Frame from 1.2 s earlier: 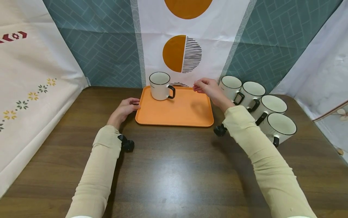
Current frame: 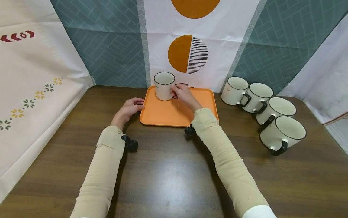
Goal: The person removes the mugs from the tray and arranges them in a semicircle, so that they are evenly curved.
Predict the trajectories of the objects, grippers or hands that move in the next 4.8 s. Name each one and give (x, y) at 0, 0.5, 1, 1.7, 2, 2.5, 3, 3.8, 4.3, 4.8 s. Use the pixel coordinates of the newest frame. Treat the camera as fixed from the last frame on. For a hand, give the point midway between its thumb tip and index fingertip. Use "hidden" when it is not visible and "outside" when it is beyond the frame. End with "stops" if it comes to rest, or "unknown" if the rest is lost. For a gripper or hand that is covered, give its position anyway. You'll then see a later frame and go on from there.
white mug with black handle: (164, 86) (166, 89) (171, 92) (181, 83) (190, 82) (214, 89) (233, 111) (248, 132) (257, 139) (263, 142)
right hand: (169, 89) (173, 92) (179, 94) (192, 87) (200, 87) (227, 95) (249, 121) (264, 145) (271, 155) (276, 158)

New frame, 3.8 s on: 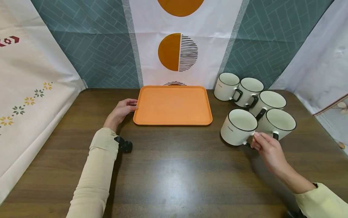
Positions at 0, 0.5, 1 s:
white mug with black handle: (239, 127) (249, 134) (255, 136)
right hand: (254, 139) (262, 149) (267, 151)

